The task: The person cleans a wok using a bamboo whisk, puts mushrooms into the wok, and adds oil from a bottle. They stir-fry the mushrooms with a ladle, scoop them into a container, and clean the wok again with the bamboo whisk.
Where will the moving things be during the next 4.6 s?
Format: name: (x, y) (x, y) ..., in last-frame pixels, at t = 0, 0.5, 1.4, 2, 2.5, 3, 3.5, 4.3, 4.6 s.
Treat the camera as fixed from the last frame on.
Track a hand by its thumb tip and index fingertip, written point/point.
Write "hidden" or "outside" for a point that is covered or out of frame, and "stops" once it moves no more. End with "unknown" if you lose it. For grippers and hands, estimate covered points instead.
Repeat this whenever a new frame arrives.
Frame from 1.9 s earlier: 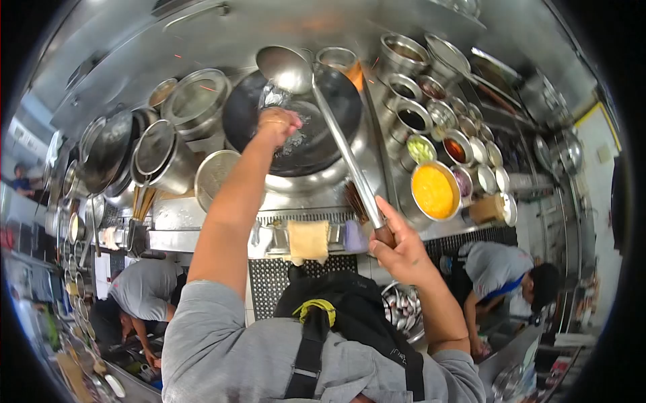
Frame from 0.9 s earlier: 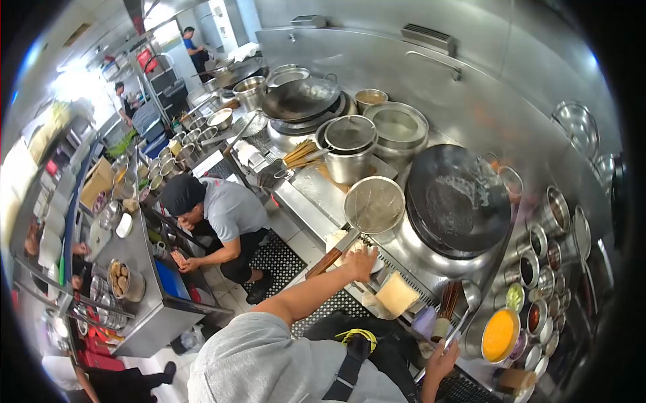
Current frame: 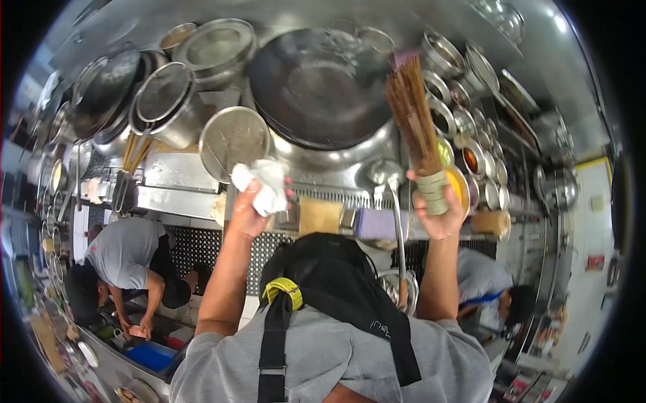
bamboo wok whisk: (418, 136) (320, 83) (288, 103) (332, 113) (312, 124) (445, 192) (428, 105) (424, 2) (294, 100)
white cloth: (262, 183) (328, 142) (281, 128) (276, 141) (256, 137) (264, 132) (318, 106) (272, 130) (300, 136)
large black wok: (321, 88) (321, 88) (324, 78) (316, 78) (313, 82) (311, 84) (342, 66) (309, 88) (316, 82)
left hand: (251, 179)/(275, 168) (316, 129)/(321, 140) (306, 130)/(308, 137) (306, 123)/(312, 135) (276, 126)/(276, 127) (264, 124)/(261, 123) (307, 121)/(271, 91) (280, 129)/(277, 131) (309, 131)/(306, 136)
right hand: (453, 187)/(429, 159) (332, 86)/(327, 78) (319, 119)/(315, 102) (360, 123)/(359, 108) (335, 143)/(341, 118) (440, 207)/(436, 199) (429, 121)/(428, 119) (402, 26)/(418, 22) (318, 126)/(314, 106)

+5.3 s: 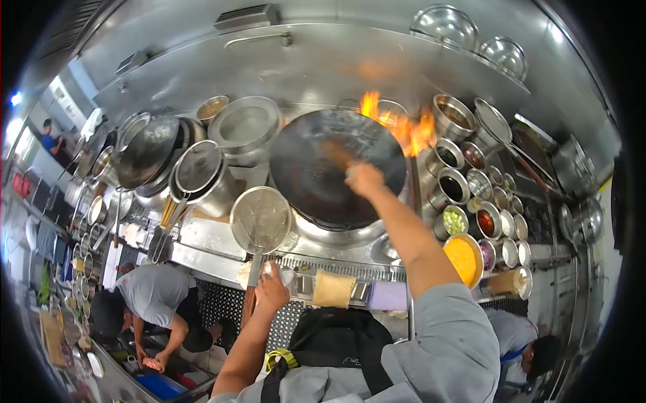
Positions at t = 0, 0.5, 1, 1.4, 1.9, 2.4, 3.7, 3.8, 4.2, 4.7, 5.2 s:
bamboo wok whisk: (341, 159) (327, 188) (317, 188) (332, 177) (420, 139) (375, 219) (392, 271) stops
left hand: (287, 290)/(270, 263) (294, 294)/(283, 267) (296, 296)/(281, 268) (329, 265)/(320, 235) (333, 261)/(333, 230) (367, 277)/(362, 259) (391, 299)/(395, 285) (382, 309)/(388, 296) (327, 329)/(331, 311) (341, 333)/(346, 321) (320, 340)/(317, 333)
right hand: (349, 181)/(354, 172) (339, 205)/(337, 189) (335, 206)/(329, 186) (344, 201)/(347, 189) (412, 176)/(424, 167) (366, 286)/(388, 265) (384, 302)/(389, 295) (327, 307)/(330, 301) (237, 328)/(237, 320) (237, 309)/(240, 305) (247, 359)/(242, 358)

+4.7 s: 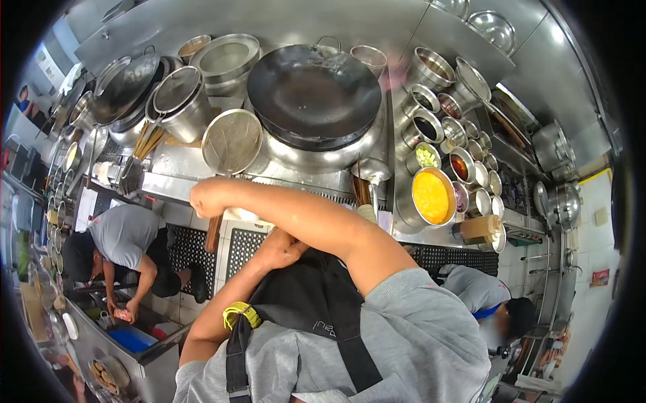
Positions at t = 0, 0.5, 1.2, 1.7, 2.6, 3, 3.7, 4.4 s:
left hand: (309, 242)/(314, 229) (287, 257)/(283, 250) (113, 228)/(117, 222) (115, 153)/(122, 151) (111, 302)/(110, 298) (119, 380)/(117, 386) (119, 370)/(114, 381) (229, 212)/(229, 202)
right hand: (201, 216)/(205, 213) (206, 266)/(202, 267) (176, 259)/(176, 259) (251, 275)/(250, 273) (290, 229)/(296, 228) (261, 249)/(268, 248) (286, 253)/(292, 251) (334, 251)/(338, 250)

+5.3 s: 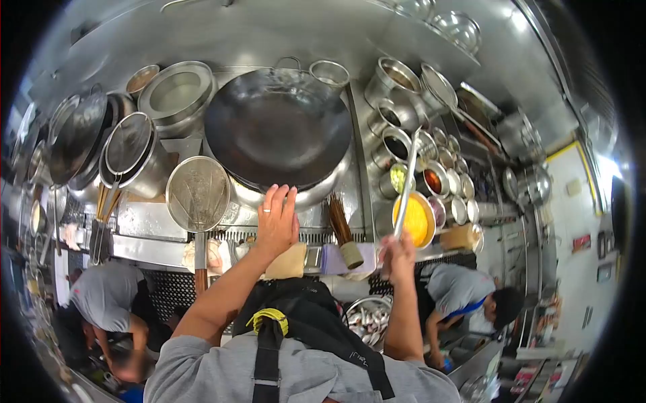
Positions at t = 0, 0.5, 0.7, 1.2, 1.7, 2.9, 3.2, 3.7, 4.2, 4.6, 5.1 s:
long steel ladle with wooden grip: (409, 181) (419, 89) (419, 87) (360, 102) (305, 162) hidden hidden hidden outside (230, 353) (317, 225)
steel mushroom pot: outside outside outside outside outside outside outside outside outside (146, 397) (188, 288)
brown mushrooms: outside outside outside outside outside outside outside outside outside (144, 400) (184, 292)
left hand: (293, 218)/(295, 190) (293, 214)/(293, 188) (292, 214)/(292, 188) (288, 222)/(290, 193) (281, 231)/(284, 200) unknown
right hand: (390, 239)/(395, 227) (414, 111)/(417, 106) (420, 100)/(418, 100) (388, 131)/(383, 132) (328, 231)/(332, 202) (189, 393)/(178, 388) outside outside outside (188, 396)/(179, 390) (334, 247)/(331, 228)

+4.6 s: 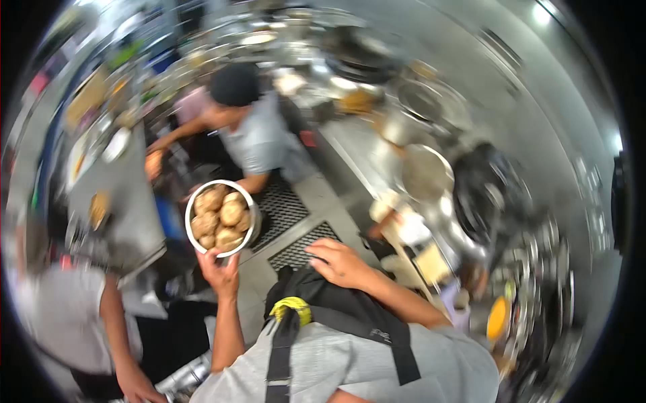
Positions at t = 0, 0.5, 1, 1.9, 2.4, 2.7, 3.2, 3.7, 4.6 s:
long steel ladle with wooden grip: (495, 241) (518, 235) (522, 251) stops
steel mushroom pot: (222, 219) (455, 210) (516, 225) (510, 208) (512, 205) (527, 209) (521, 237) (575, 195) (512, 183)
brown mushrooms: (219, 218) (449, 206) (514, 205) (492, 176) (493, 199) (494, 212) (493, 236) (492, 197) (492, 197)
left hand: (238, 250)/(223, 252) (437, 244)/(433, 227) (511, 212)/(505, 199) (506, 175)/(491, 196) (506, 174)/(492, 193) (522, 183)/(509, 191) (500, 247)/(506, 230) (558, 163)/(550, 169) (496, 162)/(487, 188)
right hand: (314, 263)/(310, 251) (487, 276)/(492, 266) (526, 245)/(512, 233) (534, 207)/(517, 225) (533, 209)/(518, 226) (539, 233)/(523, 238) (527, 268)/(516, 257) (578, 234)/(583, 222) (530, 188)/(525, 194)

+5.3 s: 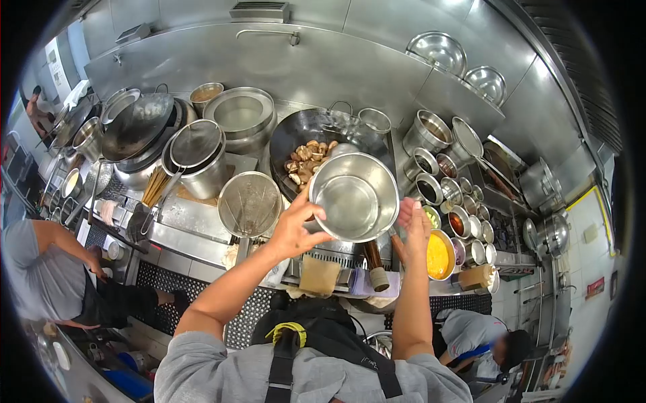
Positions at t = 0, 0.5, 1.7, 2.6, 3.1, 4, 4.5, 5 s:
steel mushroom pot: (353, 197) (277, 244) outside stops
left hand: (332, 236)/(323, 217) (277, 295)/(254, 279) outside (203, 363)/(202, 362) (207, 311)/(206, 311) (209, 378)/(208, 379) (161, 397)/(149, 394) (111, 387)/(99, 386)
right hand: (416, 203)/(403, 200) (401, 241)/(395, 227) (136, 331)/(134, 326) (227, 321)/(222, 315) (312, 326)/(312, 323) (286, 333)/(292, 333) (195, 360)/(200, 357) (126, 366)/(129, 361)

